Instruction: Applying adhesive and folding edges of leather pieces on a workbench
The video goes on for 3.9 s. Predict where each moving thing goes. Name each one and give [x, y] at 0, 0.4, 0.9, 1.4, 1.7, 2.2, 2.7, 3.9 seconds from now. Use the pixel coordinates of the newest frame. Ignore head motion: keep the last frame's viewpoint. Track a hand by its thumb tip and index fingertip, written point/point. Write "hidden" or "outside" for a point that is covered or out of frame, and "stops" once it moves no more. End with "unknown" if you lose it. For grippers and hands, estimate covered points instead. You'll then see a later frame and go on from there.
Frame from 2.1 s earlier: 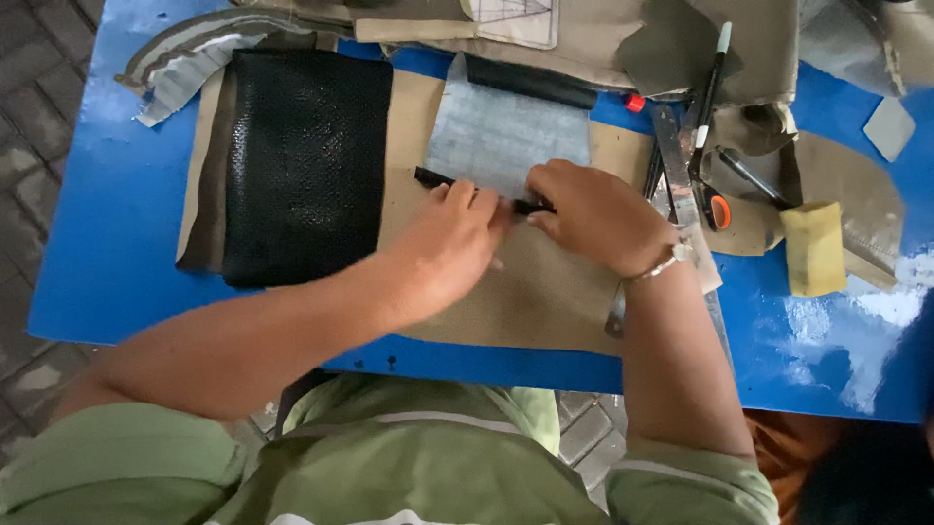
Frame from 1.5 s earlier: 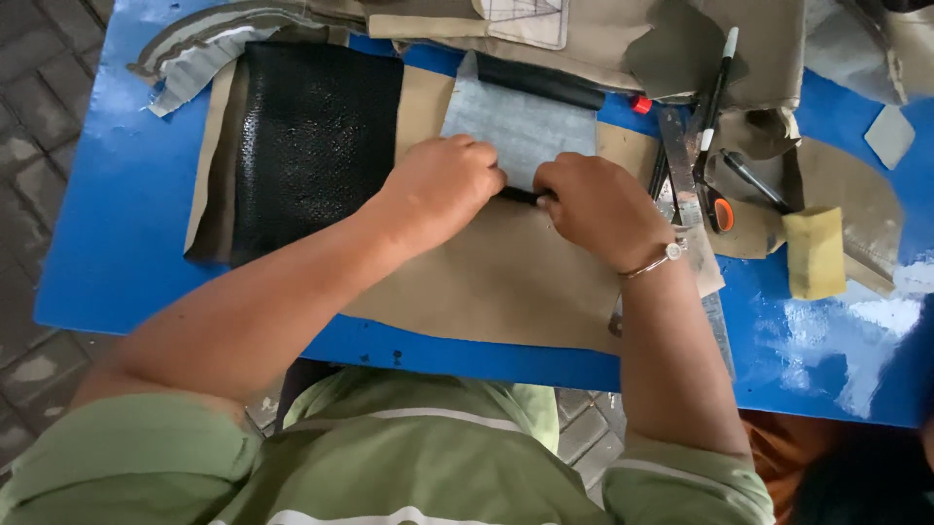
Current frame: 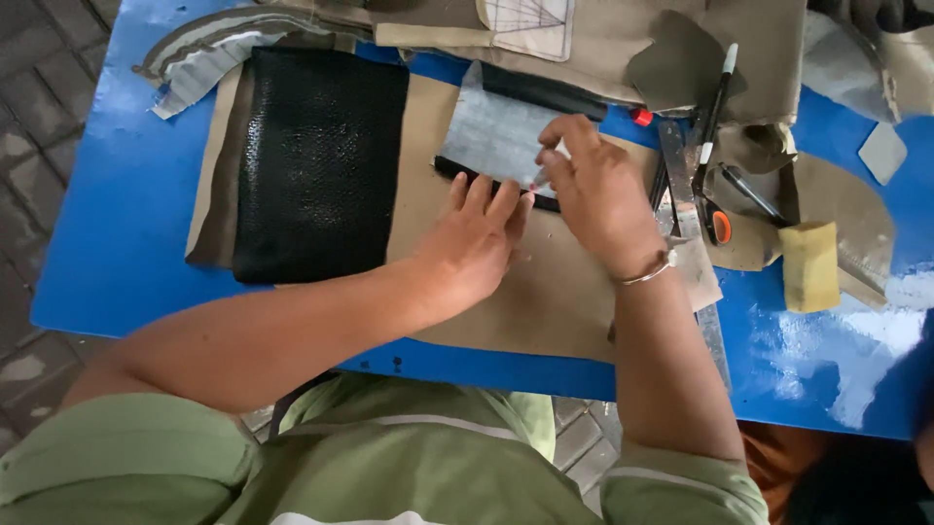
small white glue tube: [547, 169] [495, 152] [470, 151] [565, 184] [557, 184] [521, 175] [502, 164] hidden
left hand: [522, 254]/[525, 203] [513, 263]/[509, 214] [521, 266]/[507, 225] [522, 268]/[523, 202] [523, 266]/[527, 201] [522, 270]/[524, 208] [515, 271]/[522, 218] [526, 266]/[526, 202]
right hand: [550, 157]/[542, 142] [502, 146]/[496, 130] [483, 147]/[470, 127] [573, 174]/[561, 162] [568, 176]/[558, 170] [526, 166]/[518, 151] [510, 155]/[501, 142] [571, 196]/[561, 196]

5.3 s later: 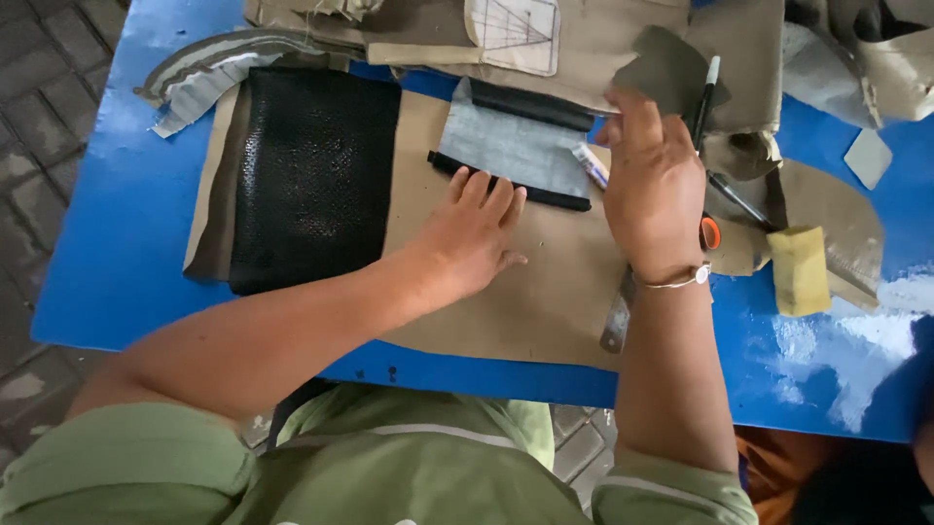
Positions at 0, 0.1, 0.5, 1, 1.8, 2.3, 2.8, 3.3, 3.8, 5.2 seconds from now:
black leather piece with grey backing: [517, 146] [517, 144] [512, 144] [470, 131] [506, 142] [518, 140] [491, 146] [471, 147] [477, 144] [492, 145]
small white glue tube: [591, 165] [592, 153] [593, 117] [491, 140] [564, 166] [571, 163] [543, 174] [488, 165] [501, 171] hidden
left hand: [520, 260]/[519, 188] [519, 258]/[521, 190] [517, 259]/[515, 197] [508, 253]/[511, 212] [507, 232]/[508, 210] [485, 188]/[495, 190] [485, 199]/[481, 198] [495, 279]/[498, 220] [495, 241]/[496, 211] [470, 207]/[472, 195]
right hand: [623, 132]/[615, 99] [613, 136]/[618, 113] [590, 143]/[598, 132] [482, 144]/[495, 126] [553, 172]/[554, 162] [559, 174]/[556, 163] [532, 184]/[529, 172] [480, 166]/[482, 160] [495, 175]/[500, 170] [521, 215]/[523, 199]

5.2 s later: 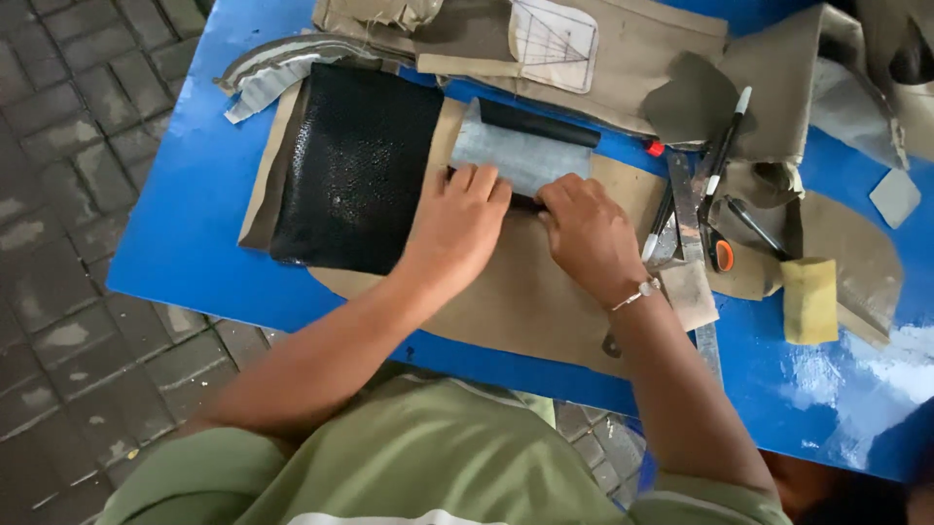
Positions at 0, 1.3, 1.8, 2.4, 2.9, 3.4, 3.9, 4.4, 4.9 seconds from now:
black leather piece with grey backing: [522, 153] [482, 143] [491, 142] [504, 143] [525, 143] [519, 170] [513, 172] [498, 166] [488, 162]
small white glue tube: hidden [493, 141] [506, 150] [525, 156] [538, 163] [551, 169] [565, 176] [525, 135] [505, 169]
left hand: [496, 208]/[499, 197] [523, 245]/[509, 205] [521, 245]/[511, 203] [519, 246]/[513, 182] [518, 225]/[521, 161] [499, 204]/[497, 209] [525, 246]/[521, 189] [524, 248]/[513, 196] [525, 253]/[511, 199]
right hand: [543, 220]/[546, 205] [486, 141]/[492, 131] [505, 143]/[508, 136] [524, 148]/[527, 141] [545, 201]/[552, 176] [548, 210]/[546, 210] [568, 178]/[555, 158] [519, 127]/[515, 119] [508, 170]/[506, 152]

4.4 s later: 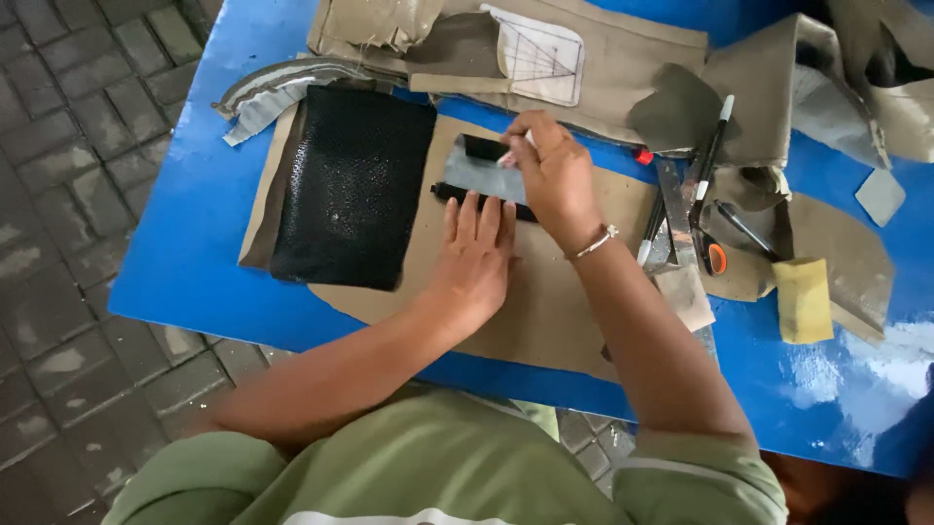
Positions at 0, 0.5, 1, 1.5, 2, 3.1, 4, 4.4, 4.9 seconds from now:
black leather piece with grey backing: [493, 179] [482, 175] [545, 187] [483, 175] [498, 180] [500, 182] [475, 179] [490, 178] [546, 185]
small white glue tube: [518, 149] [500, 182] [499, 181] [499, 180] [539, 190] hidden [492, 154] [514, 189] [460, 163]
left hand: [522, 258]/[509, 208] [522, 263]/[507, 211] [521, 260]/[510, 219] [521, 261]/[505, 220] [520, 263]/[506, 214] [532, 271]/[516, 208] [507, 261]/[514, 223] [524, 272]/[515, 217] [527, 267]/[514, 239]
right hand: [512, 141]/[508, 134] [502, 183]/[500, 165] [438, 168]/[436, 160] [499, 177]/[497, 167] [543, 179]/[540, 174] [534, 214]/[543, 221] [478, 154]/[475, 142] [515, 185]/[510, 174] [450, 163]/[444, 153]

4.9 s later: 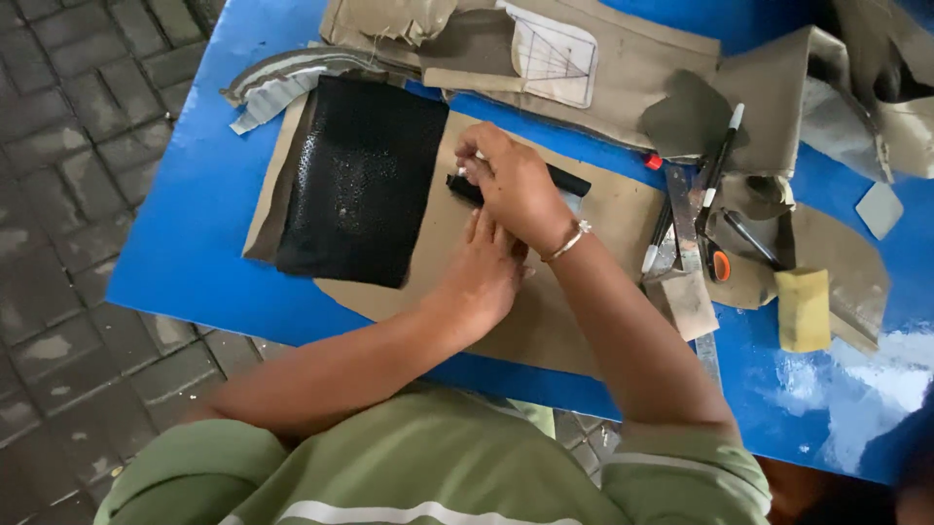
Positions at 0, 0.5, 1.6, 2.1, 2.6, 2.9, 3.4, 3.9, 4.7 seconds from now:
black leather piece with grey backing: [558, 187] [523, 189] [527, 194] [528, 187] [477, 186] [507, 186] [470, 185] [529, 193] [480, 176]
small white glue tube: [473, 162] [576, 208] hidden hidden [478, 164] [542, 194] [459, 165] [593, 206] [494, 159]
left hand: [535, 268]/[522, 240] [531, 266]/[527, 212] [526, 217]/[528, 216] [506, 244]/[524, 218] [500, 251]/[519, 222] [502, 251]/[522, 219] [507, 251]/[520, 230] [505, 245]/[526, 208] [534, 256]/[526, 209]
right hand: [463, 161]/[457, 151] [587, 204]/[570, 202] [551, 214]/[560, 232] [578, 169]/[566, 148] [471, 165]/[463, 127] [543, 192]/[540, 168] [454, 161]/[451, 147] [596, 210]/[593, 189] [492, 157]/[484, 139]

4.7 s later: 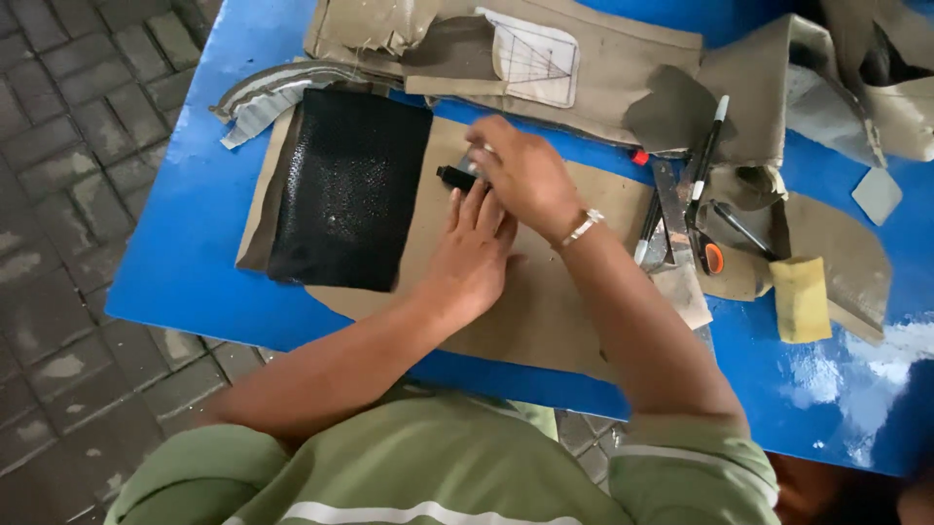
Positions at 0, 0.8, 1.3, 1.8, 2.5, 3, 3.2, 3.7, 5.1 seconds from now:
black leather piece with grey backing: [467, 176] [479, 171] [514, 179] [467, 165] [486, 157] [515, 168] [497, 158] [520, 164] [537, 178]
small white glue tube: [479, 159] [499, 165] [560, 176] [483, 141] [513, 146] [566, 166] [527, 142] [560, 153] hidden
dark brown leather scrap: [452, 48] [452, 48] [452, 48] [452, 48] [452, 48] [452, 48] [452, 48] [452, 48] [455, 111]
left hand: [523, 254]/[514, 207] [528, 262]/[511, 207] [528, 251]/[514, 195] [531, 240]/[518, 195] [531, 237]/[514, 178] [528, 250]/[514, 190] [529, 239]/[513, 181] [534, 224]/[516, 171] [514, 184]/[519, 167]
right hand: [476, 156]/[468, 139] [496, 159]/[493, 149] [556, 165]/[553, 153] [473, 132]/[469, 123] [510, 141]/[506, 125] [562, 158]/[559, 144] [524, 139]/[516, 124] [558, 143]/[556, 129] [564, 193]/[570, 157]

